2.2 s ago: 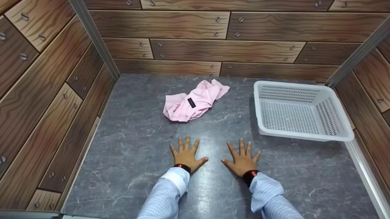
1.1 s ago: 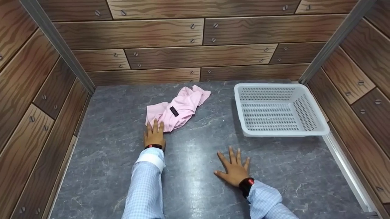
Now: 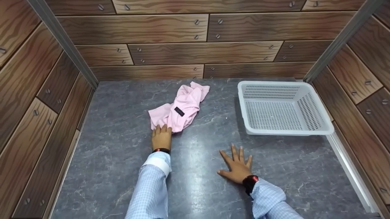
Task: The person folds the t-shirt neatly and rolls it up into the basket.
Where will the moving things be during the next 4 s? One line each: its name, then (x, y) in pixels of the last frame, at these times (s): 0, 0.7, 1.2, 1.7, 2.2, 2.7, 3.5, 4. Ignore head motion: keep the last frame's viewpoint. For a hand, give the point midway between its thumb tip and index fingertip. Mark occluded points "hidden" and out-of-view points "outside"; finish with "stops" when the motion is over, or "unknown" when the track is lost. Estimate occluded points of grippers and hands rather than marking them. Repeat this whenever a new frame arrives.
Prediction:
pink t-shirt: (182, 109) (187, 120) (187, 121) (191, 123) (199, 122) (199, 130) (197, 128) (195, 128)
left hand: (176, 132) (202, 145) (202, 147) (190, 141) (191, 147) (189, 148) (185, 149) (179, 144)
right hand: (224, 162) (212, 145) (207, 145) (212, 132) (224, 121) (232, 140) (204, 156) (216, 149)

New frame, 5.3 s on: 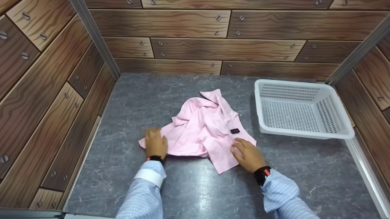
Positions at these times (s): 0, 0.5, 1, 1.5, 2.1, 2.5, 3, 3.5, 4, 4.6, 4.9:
pink t-shirt: (203, 130) (203, 130) (199, 130) (196, 130) (192, 129) (192, 130) (192, 131) (190, 133) (191, 134) (193, 134) (194, 136)
left hand: (170, 135) (185, 141) (171, 141) (168, 141) (166, 142) (183, 141) unknown
right hand: (236, 150) (237, 150) (240, 153) (240, 156) (241, 154) (224, 167) (236, 178) (239, 183) (227, 150) (230, 153) (230, 154)

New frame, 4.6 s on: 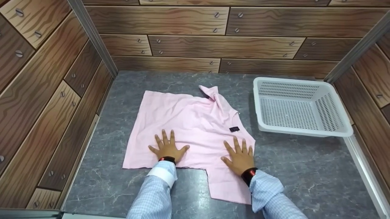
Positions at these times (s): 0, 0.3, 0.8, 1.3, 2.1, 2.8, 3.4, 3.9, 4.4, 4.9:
right hand: (228, 151) (229, 152) (228, 137) (229, 126) (225, 131) (226, 132) (224, 151) (227, 143) (232, 155) (235, 153)

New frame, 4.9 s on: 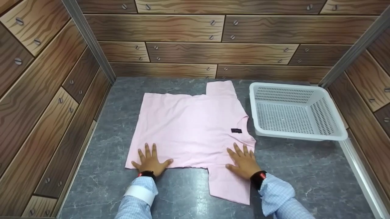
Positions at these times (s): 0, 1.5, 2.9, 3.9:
pink t-shirt: (192, 132) (193, 131) (192, 132) (191, 123)
left hand: (169, 153) (139, 166) (135, 154) (141, 136)
right hand: (232, 158) (245, 192) (251, 159) (244, 124)

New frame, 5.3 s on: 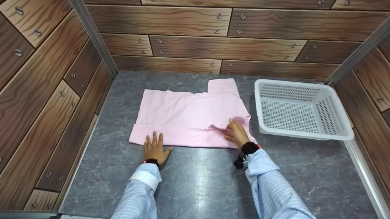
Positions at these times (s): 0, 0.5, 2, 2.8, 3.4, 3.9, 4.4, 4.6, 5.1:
pink t-shirt: (194, 120) (194, 120) (198, 134) (198, 135) (198, 136) (198, 141) (198, 147) (198, 148) (198, 150)
left hand: (173, 142) (174, 143) (178, 160) (187, 142) unknown
right hand: (234, 124) (223, 135) (233, 159) (231, 143) (232, 146) unknown

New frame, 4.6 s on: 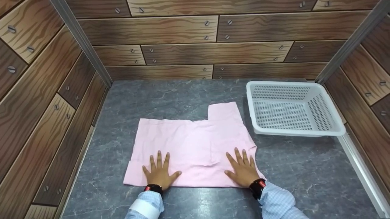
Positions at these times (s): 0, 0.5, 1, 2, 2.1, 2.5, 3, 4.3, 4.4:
right hand: (231, 163) (231, 165) (231, 167) (248, 130) (249, 130) (245, 129) stops

